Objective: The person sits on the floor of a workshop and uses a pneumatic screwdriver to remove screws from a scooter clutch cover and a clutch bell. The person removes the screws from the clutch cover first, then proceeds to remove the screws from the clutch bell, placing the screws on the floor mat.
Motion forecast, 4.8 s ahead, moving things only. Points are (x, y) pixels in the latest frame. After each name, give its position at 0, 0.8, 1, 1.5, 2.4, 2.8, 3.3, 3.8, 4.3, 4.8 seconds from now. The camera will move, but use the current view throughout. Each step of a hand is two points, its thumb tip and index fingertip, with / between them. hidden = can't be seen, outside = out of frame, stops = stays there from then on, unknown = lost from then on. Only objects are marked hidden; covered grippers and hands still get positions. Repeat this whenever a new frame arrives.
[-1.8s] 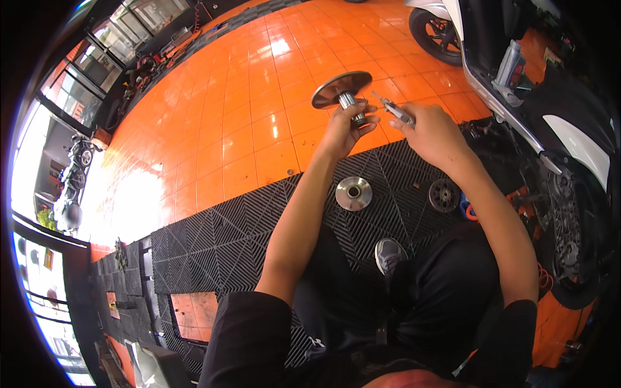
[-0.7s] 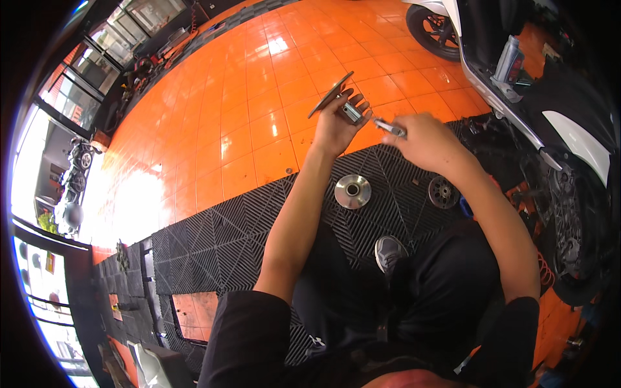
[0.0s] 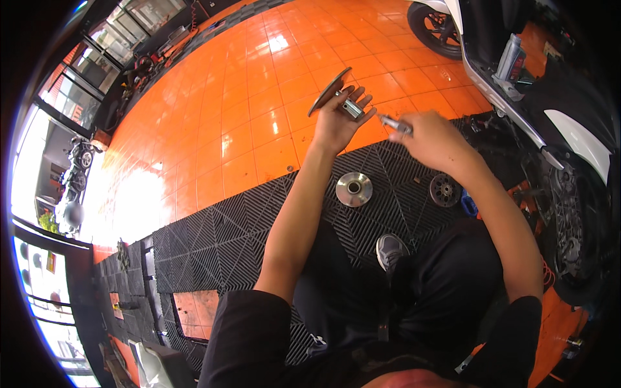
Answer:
silver pneumatic air gun: (396, 124) (395, 130) (397, 127) (394, 128) (398, 112) (400, 107) (399, 119) (401, 122) (403, 116) (400, 120)
left hand: (344, 92)/(352, 87) (342, 94)/(346, 89) (342, 93)/(343, 86) (349, 96)/(351, 81) (345, 96)/(355, 93) (346, 96)/(357, 92) (349, 98)/(359, 95) (354, 96)/(361, 93) (354, 96)/(360, 100) (354, 101)/(354, 113)
right hand: (392, 135)/(406, 132) (393, 139)/(403, 136) (389, 142)/(398, 141) (389, 139)/(398, 138) (383, 124)/(396, 133) (385, 118)/(397, 125) (388, 134)/(399, 138) (396, 136)/(409, 139) (396, 135)/(405, 134) (395, 140)/(408, 143)

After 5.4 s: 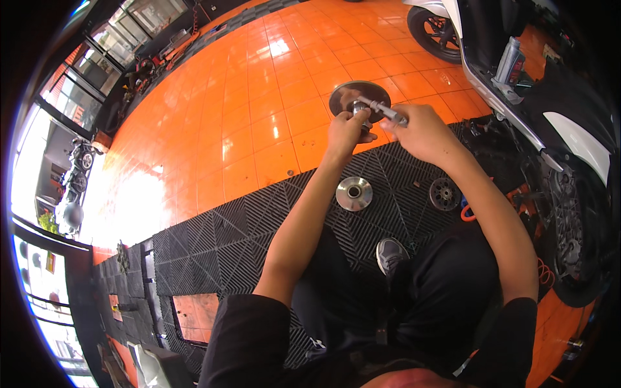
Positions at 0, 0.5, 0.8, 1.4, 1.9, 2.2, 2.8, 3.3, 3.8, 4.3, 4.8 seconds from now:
metal pulley disc with shaft: (359, 102) (345, 94) (335, 89) (343, 87) (327, 86) (335, 84) (351, 102) (353, 108) (365, 111) (358, 106) (351, 102)
silver pneumatic air gun: (390, 113) (396, 113) (395, 109) (396, 109) (389, 116) (388, 114) (399, 133) (405, 132) (399, 137) (401, 124) (403, 115)
left hand: (366, 109)/(364, 120) (339, 98)/(358, 104) (326, 92)/(350, 94) (333, 92)/(357, 92) (314, 91)/(342, 84) (323, 90)/(352, 83) (358, 116)/(356, 100) (359, 119)/(351, 100) (370, 121)/(366, 105) (361, 117)/(355, 97) (355, 115)/(348, 91)
right hand: (385, 120)/(392, 123) (391, 122)/(401, 128) (387, 119)/(399, 124) (392, 121)/(404, 126) (381, 123)/(390, 127) (385, 123)/(394, 126) (393, 148)/(403, 153) (401, 147)/(410, 149) (392, 154)/(399, 156) (391, 138)/(401, 146) (390, 129)/(399, 133)

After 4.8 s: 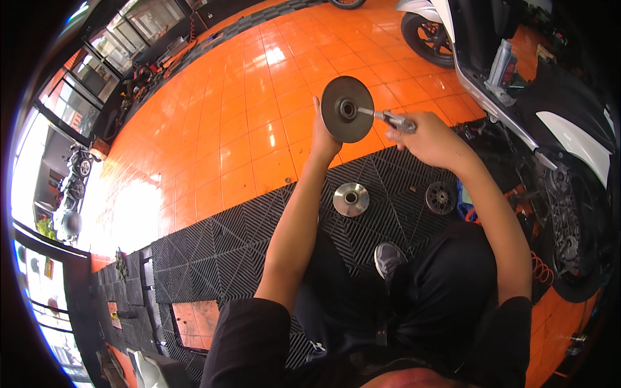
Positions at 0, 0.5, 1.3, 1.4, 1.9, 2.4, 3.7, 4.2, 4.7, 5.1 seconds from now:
metal pulley disc with shaft: (347, 110) (348, 109) (352, 112) (354, 112) (372, 114) (387, 116) (375, 114) (378, 117) stops
silver pneumatic air gun: (398, 121) (403, 114) (399, 129) (403, 122) (426, 120) (432, 125) (420, 119) (409, 128) (407, 132) (419, 113)
left hand: (352, 122)/(344, 99) (351, 120)/(344, 94) (357, 126)/(352, 102) (355, 125)/(353, 100) (368, 119)/(365, 97) (385, 124)/(382, 103) (378, 123)/(368, 102) (379, 129)/(373, 105) (384, 130)/(377, 106) (385, 133)/(376, 104)
right hand: (385, 134)/(394, 139) (394, 126)/(404, 133) (393, 139)/(404, 146) (395, 136)/(407, 144) (418, 133)/(424, 141) (420, 138)/(427, 146) (407, 133)/(417, 139) (400, 142)/(409, 143) (396, 142)/(403, 144) (406, 122)/(414, 126)

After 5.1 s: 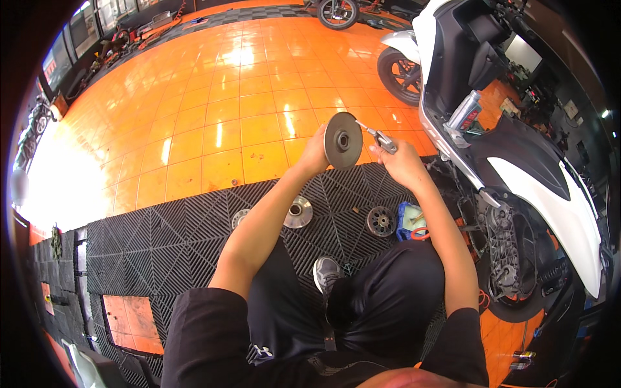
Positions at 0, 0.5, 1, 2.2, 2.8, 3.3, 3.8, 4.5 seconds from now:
silver pneumatic air gun: (384, 142) (383, 149) (374, 170) (385, 142) (387, 153) (377, 167) (382, 159) (382, 156)
right hand: (371, 147)/(377, 152) (369, 158)/(375, 164) (365, 180)/(371, 182) (374, 149)/(381, 157) (376, 161)/(384, 172) (369, 178)/(375, 178) (372, 174)/(379, 175) (373, 163)/(382, 171)

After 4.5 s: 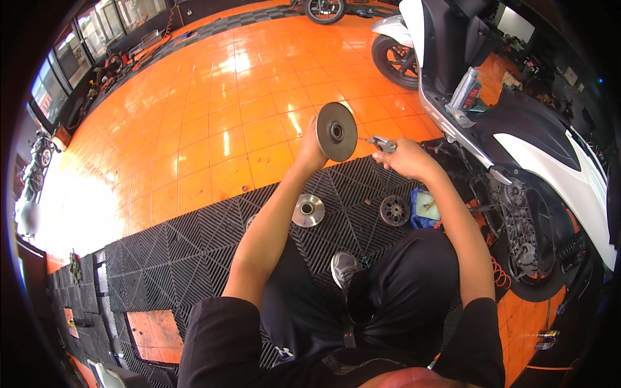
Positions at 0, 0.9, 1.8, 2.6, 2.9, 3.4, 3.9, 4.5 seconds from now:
metal pulley disc with shaft: (337, 132) (336, 131) (346, 141) (344, 138) (337, 134) (336, 130) (339, 134) (339, 135)
silver pneumatic air gun: (383, 145) (377, 132) (384, 137) (389, 139) (388, 147) (380, 153) (366, 156) (366, 141)
left hand: (342, 142)/(337, 120) (340, 142)/(334, 119) (352, 154)/(349, 126) (350, 151)/(344, 121) (343, 144)/(337, 118) (340, 140)/(335, 123) (344, 145)/(339, 129) (346, 148)/(342, 128)
right hand: (375, 153)/(385, 160) (360, 149)/(368, 155) (374, 145)/(385, 151) (381, 146)/(391, 153) (380, 154)/(390, 163) (371, 169)/(379, 175) (357, 170)/(366, 171) (357, 150)/(362, 150)

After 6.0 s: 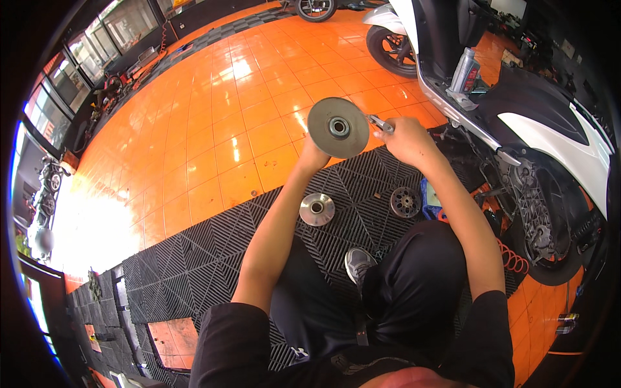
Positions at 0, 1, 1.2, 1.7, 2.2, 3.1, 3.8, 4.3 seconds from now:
metal pulley disc with shaft: (339, 127) (314, 119) (291, 123) (303, 120) (305, 121) (311, 121) stops
silver pneumatic air gun: (381, 124) (371, 133) (365, 148) (370, 142) (369, 147) (373, 141) (379, 140) (371, 150)
left hand: (346, 137)/(341, 121) (321, 122)/(322, 119) (295, 116)/(302, 114) (306, 115)/(315, 115) (314, 116)/(318, 111) (318, 118)/(324, 106) (321, 121)/(329, 111) (321, 121)/(332, 112)
right hand: (376, 131)/(384, 134) (361, 144)/(370, 146) (358, 159)/(368, 161) (361, 153)/(371, 152) (362, 158)/(373, 157) (369, 155)/(379, 159) (374, 159)/(384, 158) (370, 162)/(382, 164)

